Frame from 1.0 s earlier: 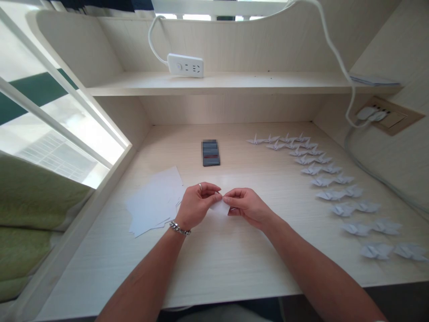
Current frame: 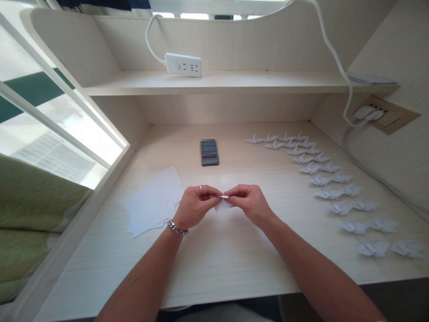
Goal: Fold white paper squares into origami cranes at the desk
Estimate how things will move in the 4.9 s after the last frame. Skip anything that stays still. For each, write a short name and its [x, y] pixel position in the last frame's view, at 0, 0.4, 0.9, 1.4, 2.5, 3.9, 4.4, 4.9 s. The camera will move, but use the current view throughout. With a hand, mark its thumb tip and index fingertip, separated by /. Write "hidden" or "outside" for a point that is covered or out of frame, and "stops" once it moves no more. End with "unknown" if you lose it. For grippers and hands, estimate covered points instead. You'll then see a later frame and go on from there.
left hand: [221, 198]/[222, 197] [217, 201]/[221, 200] [221, 202]/[224, 200] [220, 202]/[223, 200] [224, 195]/[220, 191] [223, 196]/[219, 190] [220, 193]/[217, 186] [220, 192]/[220, 196]

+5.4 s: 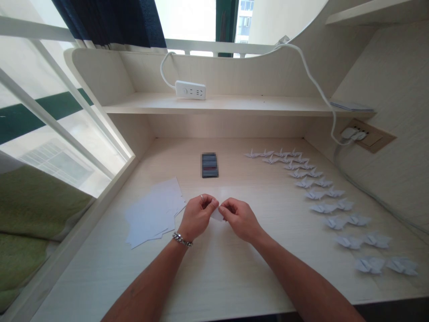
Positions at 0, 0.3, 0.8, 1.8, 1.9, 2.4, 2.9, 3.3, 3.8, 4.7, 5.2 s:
partly folded white origami paper: [218, 212] [216, 210] [217, 213] [217, 210] [218, 213] [211, 205] [222, 218] [228, 209] [217, 206] [221, 209] [221, 210]
left hand: [219, 201]/[217, 207] [214, 194]/[215, 201] [219, 202]/[217, 205] [217, 200]/[216, 204] [220, 203]/[219, 207] [212, 194]/[209, 198] [220, 215]/[223, 219] [213, 203]/[213, 206] [217, 198]/[215, 203] [224, 207]/[223, 206] [225, 209]/[224, 208]
right hand: [220, 208]/[222, 215] [220, 208]/[222, 213] [221, 208]/[223, 214] [221, 209]/[223, 213] [221, 209]/[222, 213] [225, 208]/[224, 209] [225, 213]/[225, 217] [230, 203]/[231, 207] [227, 204]/[226, 209] [225, 206]/[227, 205] [225, 207]/[225, 206]

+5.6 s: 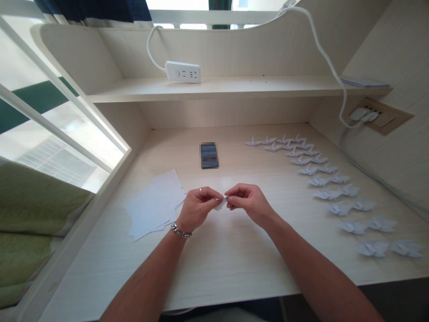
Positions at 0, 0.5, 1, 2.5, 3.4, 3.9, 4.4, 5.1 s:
left hand: [224, 199]/[223, 200] [223, 202]/[223, 202] [223, 201]/[223, 201] [222, 197]/[222, 191] [220, 194]/[217, 188] [221, 195]/[220, 198] stops

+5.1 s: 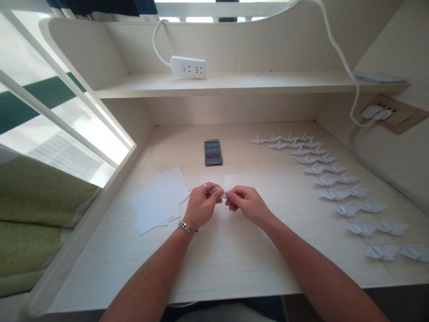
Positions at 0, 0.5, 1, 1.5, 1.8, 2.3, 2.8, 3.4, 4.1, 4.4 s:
partly folded white origami paper: [223, 195] [222, 198] [224, 197] [212, 187] [224, 192] [229, 205] [233, 200] [227, 191] [226, 187] [228, 191]
left hand: [224, 190]/[223, 194] [225, 192]/[224, 199] [227, 194]/[226, 197] [214, 183]/[212, 186] [223, 187]/[220, 191] [222, 203]/[226, 208] [218, 199]/[223, 197] [224, 190]/[226, 188] [226, 188]/[225, 194] [227, 191]/[226, 197]
right hand: [227, 191]/[228, 201] [227, 198]/[228, 203] [229, 197]/[228, 201] [235, 198]/[234, 200] [230, 191]/[230, 195] [235, 199]/[235, 204] [242, 194]/[242, 199] [233, 185]/[234, 179] [232, 183]/[229, 187] [233, 183]/[231, 186]

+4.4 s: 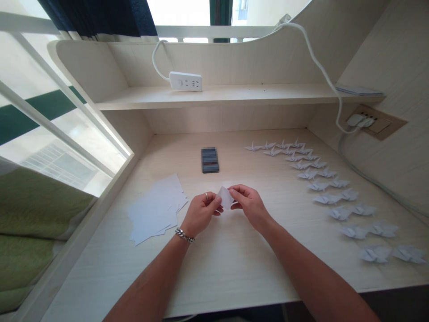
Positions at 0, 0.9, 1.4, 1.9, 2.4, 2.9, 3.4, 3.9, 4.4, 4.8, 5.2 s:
partly folded white origami paper: [225, 198] [225, 201] [226, 203] [226, 201] [226, 205] [227, 207] [225, 205] stops
right hand: [229, 190]/[228, 193] [231, 195]/[229, 199] [231, 195]/[228, 199] [231, 195]/[227, 197] [230, 195]/[226, 194] [231, 195]/[228, 197] [230, 195]/[228, 196] [229, 195]/[227, 196] [228, 197]/[224, 197] stops

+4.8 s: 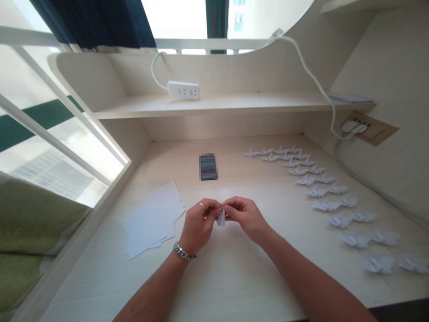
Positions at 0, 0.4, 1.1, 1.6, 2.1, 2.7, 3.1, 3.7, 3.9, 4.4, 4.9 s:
partly folded white origami paper: [221, 216] [221, 214] [224, 208] [223, 206] [221, 203] [221, 201] [221, 201] [224, 205] [225, 206] [223, 210] [223, 210]
right hand: [225, 206]/[222, 205] [224, 205]/[223, 206] [229, 202]/[224, 202] [229, 205]/[223, 204] [229, 207]/[221, 205] [227, 205]/[218, 202] [225, 201]/[219, 197] [226, 203]/[224, 196] [227, 203]/[225, 196] [223, 206]/[220, 201] [226, 206]/[220, 203]

